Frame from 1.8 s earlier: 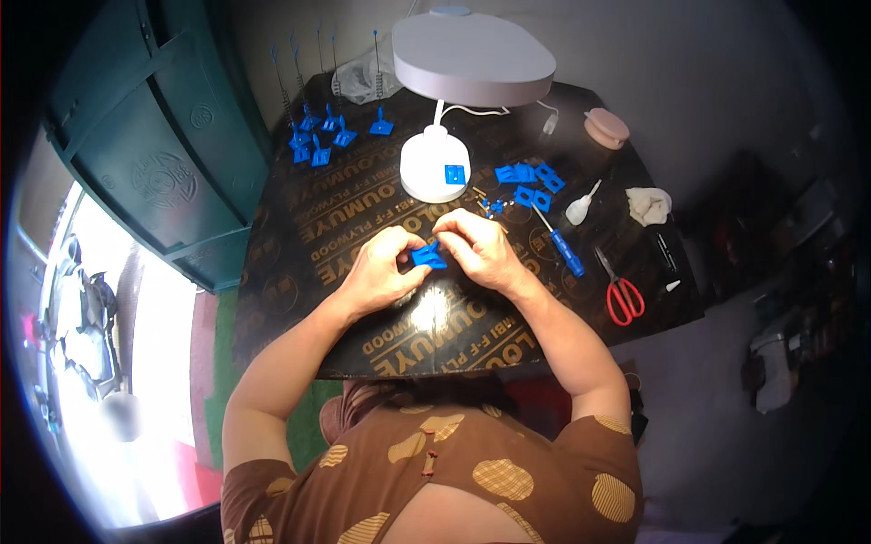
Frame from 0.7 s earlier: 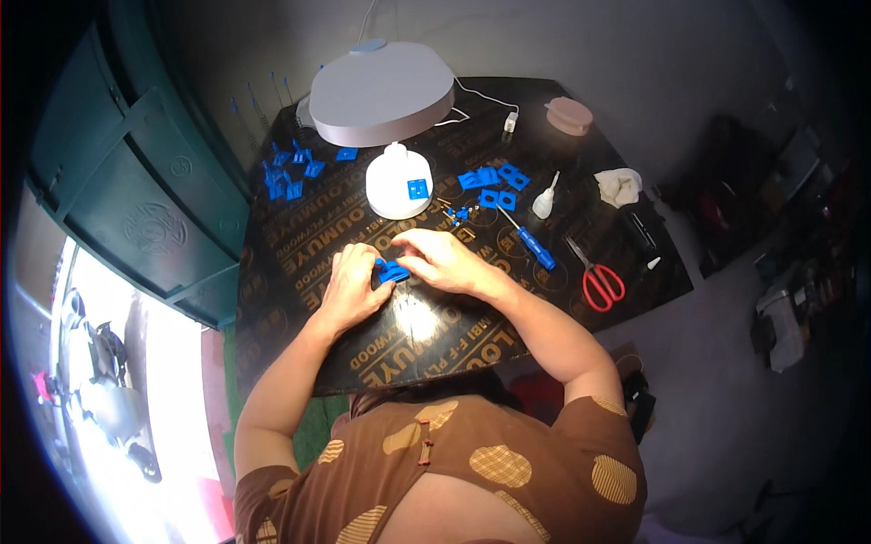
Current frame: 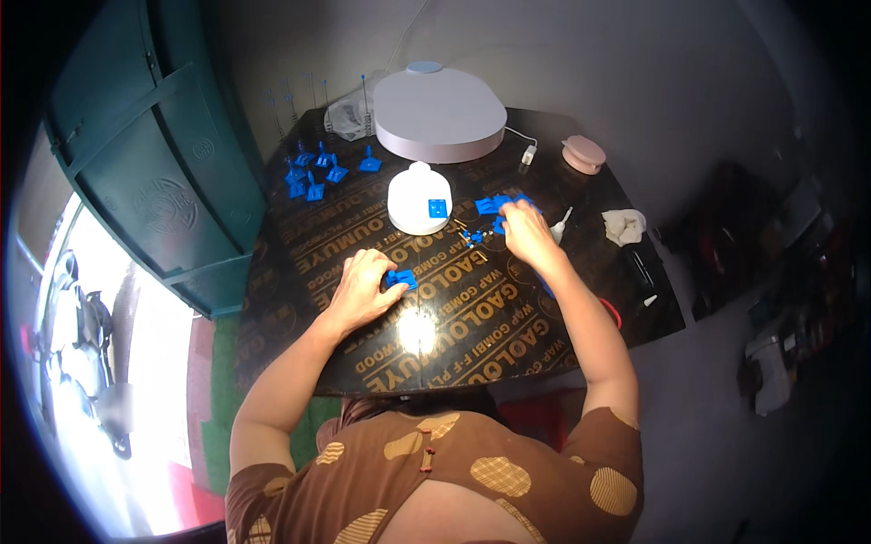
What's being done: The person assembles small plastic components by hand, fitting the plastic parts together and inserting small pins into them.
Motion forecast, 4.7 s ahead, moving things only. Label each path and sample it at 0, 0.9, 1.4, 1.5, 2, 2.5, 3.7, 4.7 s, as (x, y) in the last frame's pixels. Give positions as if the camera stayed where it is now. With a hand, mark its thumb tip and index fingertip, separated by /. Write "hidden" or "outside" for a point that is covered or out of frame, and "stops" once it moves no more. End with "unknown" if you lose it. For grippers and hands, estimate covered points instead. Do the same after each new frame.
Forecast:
blue plastic square base: (486, 207) (482, 197) (374, 282) (373, 270) (332, 322) (430, 239) (478, 209) (478, 209)
right hand: (510, 221)/(505, 215) (489, 205)/(493, 195) (379, 293)/(379, 274) (379, 281)/(378, 262) (343, 345)/(332, 308) (431, 248)/(433, 233) (418, 279)/(416, 260) (410, 290)/(408, 272)

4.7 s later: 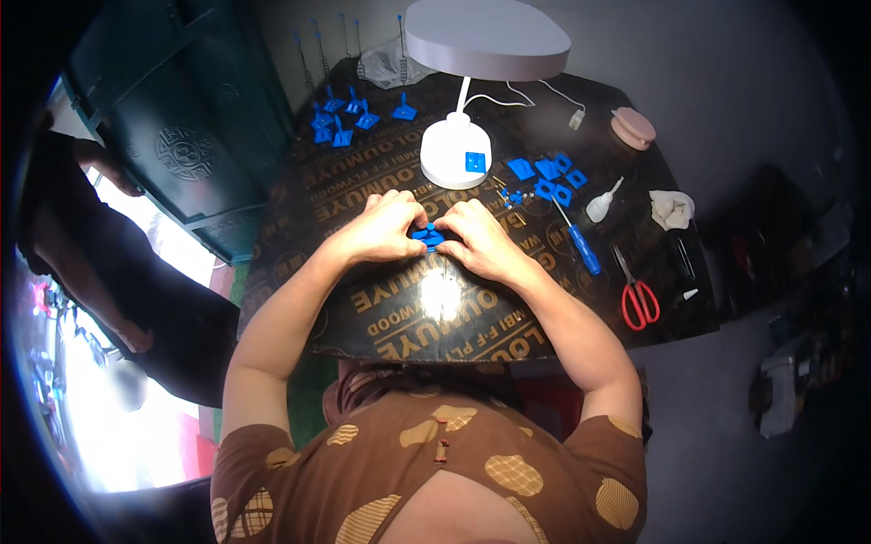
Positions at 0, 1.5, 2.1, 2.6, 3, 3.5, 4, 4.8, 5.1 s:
blue plastic square base with stem: (427, 237) (452, 233) (454, 234) (451, 238) (445, 250) stops
left hand: (420, 250)/(417, 228) (368, 189)/(337, 159) (375, 195)/(356, 165) (446, 253)/(443, 226) (443, 267)/(449, 236) (442, 261)/(446, 239) (446, 264)/(446, 254) (447, 262)/(449, 238) (448, 264)/(448, 241)
right hand: (439, 249)/(438, 229) (463, 224)/(464, 221) (464, 224)/(464, 223) (462, 227)/(461, 225) (458, 238)/(456, 236) (459, 227)/(457, 232) (457, 227)/(460, 239) (471, 225)/(471, 222) (465, 228)/(468, 227)

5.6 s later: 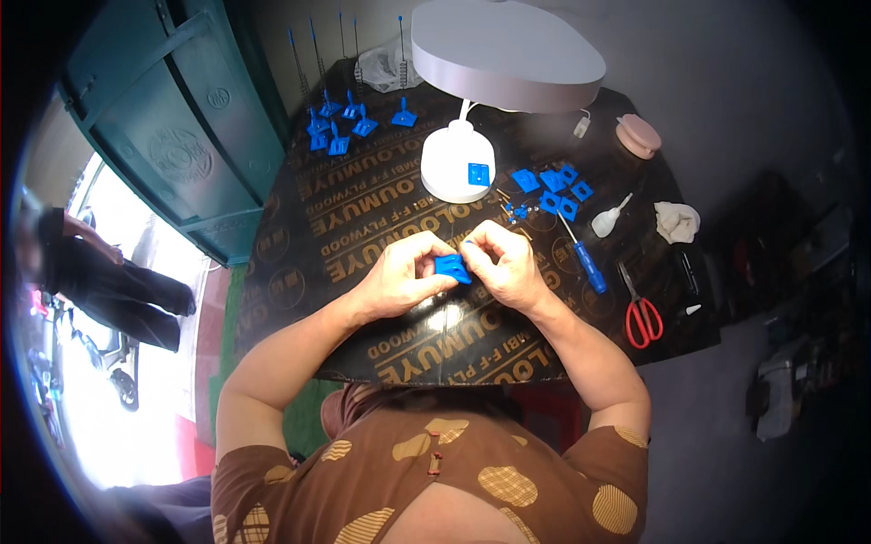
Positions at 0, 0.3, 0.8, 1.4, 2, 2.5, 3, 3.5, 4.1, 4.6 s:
blue plastic square base with stem: (452, 268) (420, 215) (401, 197) (451, 254) (451, 262) (457, 271) (459, 273) (457, 261) (444, 245) (439, 247)
left hand: (452, 281)/(452, 260) (423, 229)/(419, 215) (404, 208)/(400, 197) (449, 270)/(451, 245) (449, 281)/(450, 252) (457, 280)/(459, 266) (455, 287)/(461, 268) (449, 262)/(455, 247) (440, 256)/(448, 225) (438, 260)/(441, 225)
right hand: (463, 250)/(467, 254) (524, 191)/(515, 183) (490, 211)/(521, 172) (468, 240)/(466, 235) (465, 252)/(466, 249) (466, 247)/(464, 249) (466, 248)/(466, 254) (470, 243)/(465, 242) (459, 263)/(455, 247) (458, 265)/(454, 252)

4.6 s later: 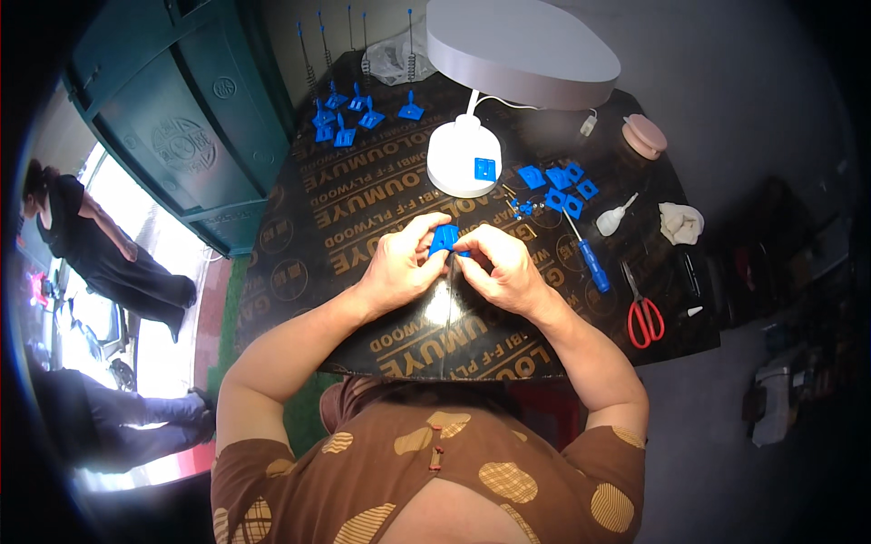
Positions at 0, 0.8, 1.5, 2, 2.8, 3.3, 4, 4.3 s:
left hand: (442, 254)/(446, 219) (445, 254)/(445, 221) (445, 256)/(445, 226) (445, 257)/(446, 226) (431, 229)/(448, 236) (431, 231)/(460, 234) (436, 229)/(448, 243) (443, 239)/(453, 246)
right hand: (463, 259)/(459, 246) (458, 263)/(461, 255) (455, 265)/(462, 262) (457, 265)/(460, 262) (468, 242)/(462, 226) (462, 250)/(459, 239) stops

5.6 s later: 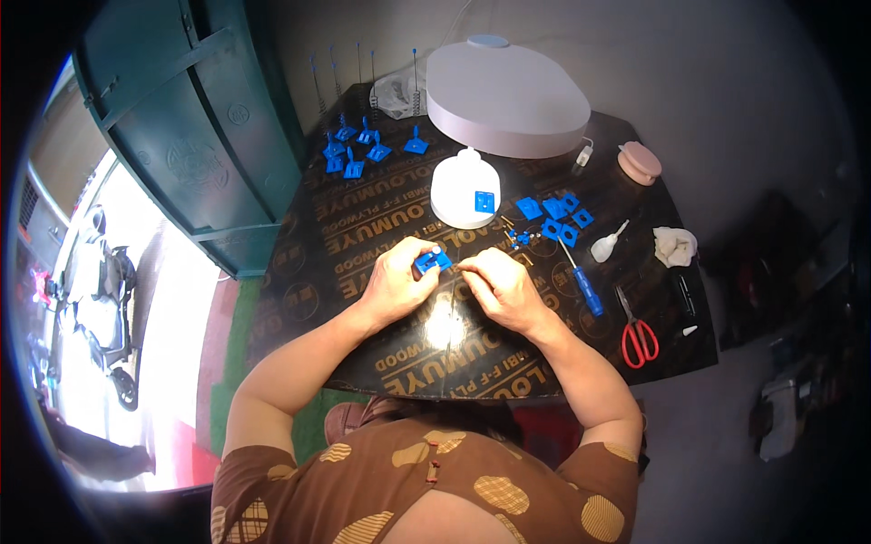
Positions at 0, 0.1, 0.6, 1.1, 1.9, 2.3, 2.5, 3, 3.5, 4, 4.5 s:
blue plastic square base with stem: (433, 261) (431, 259) (430, 256) (429, 254) (427, 254) (434, 248) (441, 250) (455, 266) (446, 271) stops
small metal pin with blue head: (457, 268) (458, 270) (460, 274) (462, 277) (461, 278) (468, 268) (474, 259) hidden hidden hidden hidden
left hand: (435, 271)/(435, 250) (433, 268)/(432, 248) (434, 265)/(431, 248) (432, 261)/(429, 244) (431, 262)/(428, 245) (433, 254)/(435, 243) (434, 251)/(447, 245) (446, 271)/(457, 256) (452, 286)/(457, 250) (442, 280)/(448, 246) (438, 281)/(452, 246)
right hand: (468, 275)/(466, 267) (466, 277)/(465, 269) (469, 280)/(468, 273) (471, 283)/(470, 277) (470, 283)/(469, 277) (478, 274)/(477, 269) (484, 267)/(482, 261) (473, 280)/(474, 260) (466, 286)/(462, 267) (459, 296)/(473, 288) (462, 292)/(474, 294)

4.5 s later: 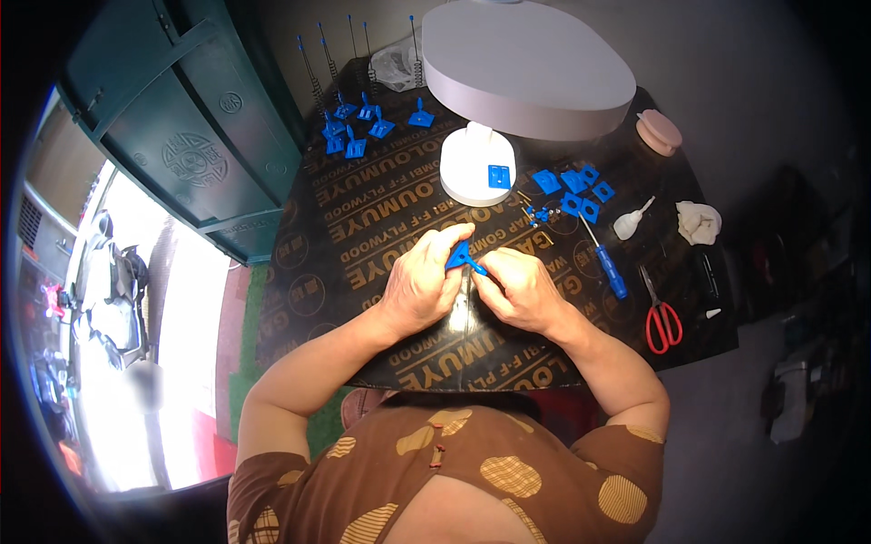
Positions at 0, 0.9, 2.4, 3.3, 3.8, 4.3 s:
right hand: (476, 277)/(490, 279) (474, 271)/(487, 273) (475, 271)/(480, 258) stops

